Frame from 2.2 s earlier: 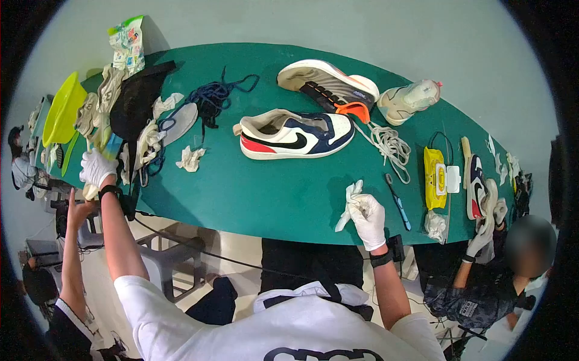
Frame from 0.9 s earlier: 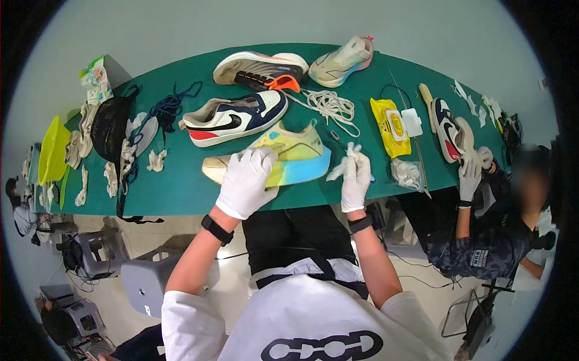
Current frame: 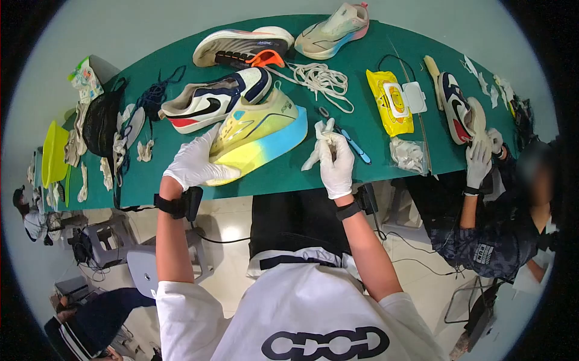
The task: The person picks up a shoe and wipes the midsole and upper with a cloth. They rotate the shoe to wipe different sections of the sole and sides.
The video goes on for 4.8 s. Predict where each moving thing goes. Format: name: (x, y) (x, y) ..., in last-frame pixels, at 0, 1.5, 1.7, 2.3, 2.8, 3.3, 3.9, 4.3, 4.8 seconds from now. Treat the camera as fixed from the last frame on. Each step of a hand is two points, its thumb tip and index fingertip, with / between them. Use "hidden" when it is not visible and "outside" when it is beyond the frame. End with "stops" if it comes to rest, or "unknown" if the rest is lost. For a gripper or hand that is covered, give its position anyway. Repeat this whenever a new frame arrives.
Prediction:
yellow and blue running shoe: (255, 138) (263, 131) (262, 131) (256, 130) (264, 143) (257, 134) (253, 126) (254, 131) (256, 133)
crumpled white cleaning wipe: (320, 142) (321, 146) (319, 141) (314, 140) (300, 147) (294, 139) (282, 128) (264, 151) (258, 160)
left hand: (239, 173)/(221, 126) (252, 174)/(218, 129) (246, 180)/(215, 133) (240, 167)/(216, 133) (242, 180)/(218, 135) (244, 184)/(216, 138) (224, 159)/(216, 133) (226, 168)/(215, 135) (229, 173)/(220, 138)
right hand: (320, 143)/(319, 139) (323, 144)/(322, 137) (318, 144)/(321, 133) (311, 147)/(311, 138) (298, 148)/(301, 144) (290, 143)/(293, 137) (280, 134)/(284, 126) (258, 158)/(262, 150) (254, 165)/(258, 157)

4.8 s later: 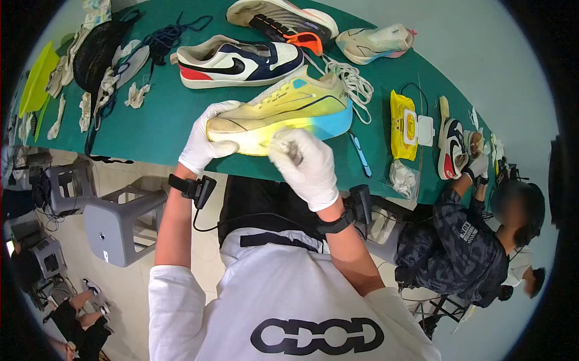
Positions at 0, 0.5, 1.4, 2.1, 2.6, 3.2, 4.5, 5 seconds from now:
crumpled white cleaning wipe: (280, 144) (274, 150) (310, 133) (283, 135) (278, 134) (268, 135) (333, 123) (323, 124)
left hand: (239, 148)/(235, 106) (241, 153)/(237, 108) (240, 144)/(226, 92) stops
right hand: (274, 148)/(281, 141) (267, 153)/(274, 147) (305, 131)/(312, 135) (275, 144)/(283, 142) (271, 145)/(278, 143) (265, 147)/(267, 139) (327, 132)/(331, 130) (321, 134)/(325, 131)

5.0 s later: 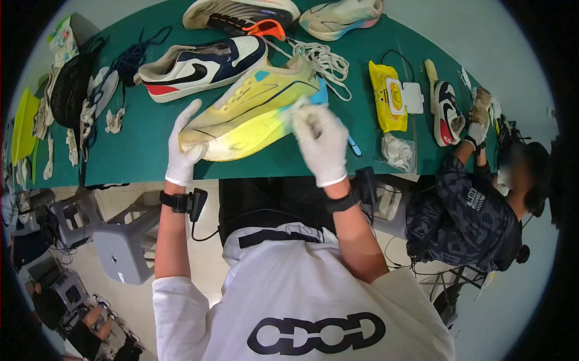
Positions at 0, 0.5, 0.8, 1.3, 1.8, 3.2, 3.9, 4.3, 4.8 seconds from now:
yellow and blue running shoe: (253, 111) (254, 110) (255, 109) (255, 109) (253, 107) (248, 105) (245, 101) (258, 90) (267, 92)
crumpled white cleaning wipe: (295, 111) (303, 110) (313, 109) (308, 106) (311, 102) (282, 111) (272, 109) (284, 104) (265, 129)
left hand: (208, 143)/(196, 103) (206, 143)/(195, 103) (206, 142)/(196, 104) (205, 140)/(196, 104) (201, 138)/(194, 103) (197, 136)/(203, 99) (206, 132)/(207, 98) (225, 124)/(218, 84) (228, 135)/(222, 90)
right hand: (294, 121)/(298, 117) (302, 117)/(307, 116) (310, 110)/(313, 109) (308, 107)/(312, 109) (310, 107)/(313, 107) (285, 117)/(289, 114) (268, 118)/(271, 115) (281, 112)/(283, 110) (257, 134)/(265, 130)

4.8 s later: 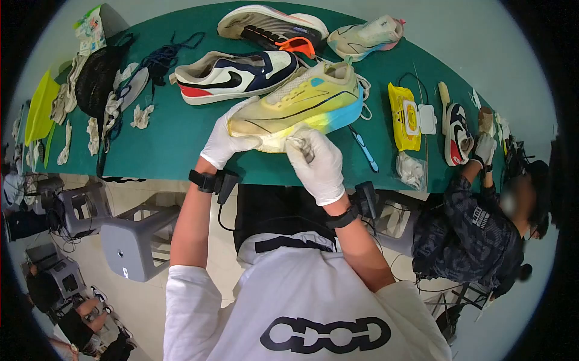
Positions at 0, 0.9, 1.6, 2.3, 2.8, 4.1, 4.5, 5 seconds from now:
crumpled white cleaning wipe: (297, 140) (275, 129) (271, 131) (305, 116) (291, 120) (299, 133) (300, 134) (295, 135)
left hand: (260, 142)/(255, 100) (262, 141)/(257, 103) (261, 139)/(256, 104) (260, 136)/(256, 105) (260, 137)/(256, 105) (256, 132)/(251, 104) stops
right hand: (289, 144)/(297, 141) (271, 144)/(275, 140) (268, 147)/(268, 142) (298, 131)/(301, 124) (284, 137)/(286, 131) (292, 146)/(296, 141) (293, 144)/(294, 137) (288, 147)/(289, 139)

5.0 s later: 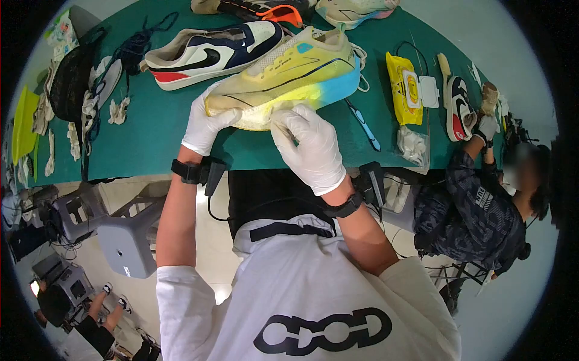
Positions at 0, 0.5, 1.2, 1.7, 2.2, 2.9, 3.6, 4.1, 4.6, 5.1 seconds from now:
crumpled white cleaning wipe: (283, 114) (287, 114) (284, 112) (286, 112) (286, 108) (343, 82) (331, 76) (306, 96) (327, 91) (337, 89)
right hand: (276, 128)/(277, 119) (281, 130)/(282, 122) (272, 128)/(276, 120) (278, 126)/(280, 120) (283, 120)/(285, 114) (343, 90)/(344, 84) (325, 86)/(330, 85) (300, 94)/(305, 96) (338, 93)/(331, 86) (346, 100)/(353, 82)

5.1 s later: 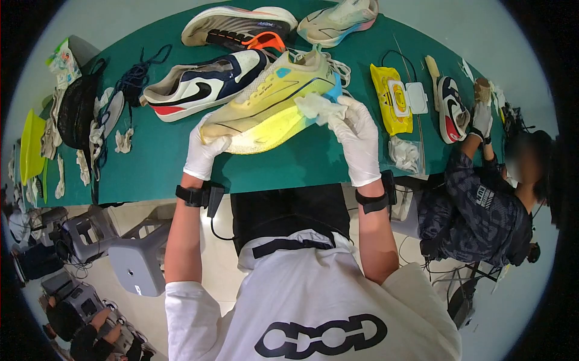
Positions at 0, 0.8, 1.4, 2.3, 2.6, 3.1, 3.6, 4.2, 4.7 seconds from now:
crumpled white cleaning wipe: (319, 110) (339, 112) (333, 105) (304, 120) (323, 108) (305, 120) (308, 116) (285, 118) (262, 137)
right hand: (329, 120)/(334, 101) (338, 110)/(337, 100) (328, 103)/(327, 102) (302, 116)/(303, 119) (320, 100)/(319, 106) (303, 118)/(305, 121) (305, 110)/(307, 116) (280, 125)/(282, 123) (260, 146)/(260, 137)

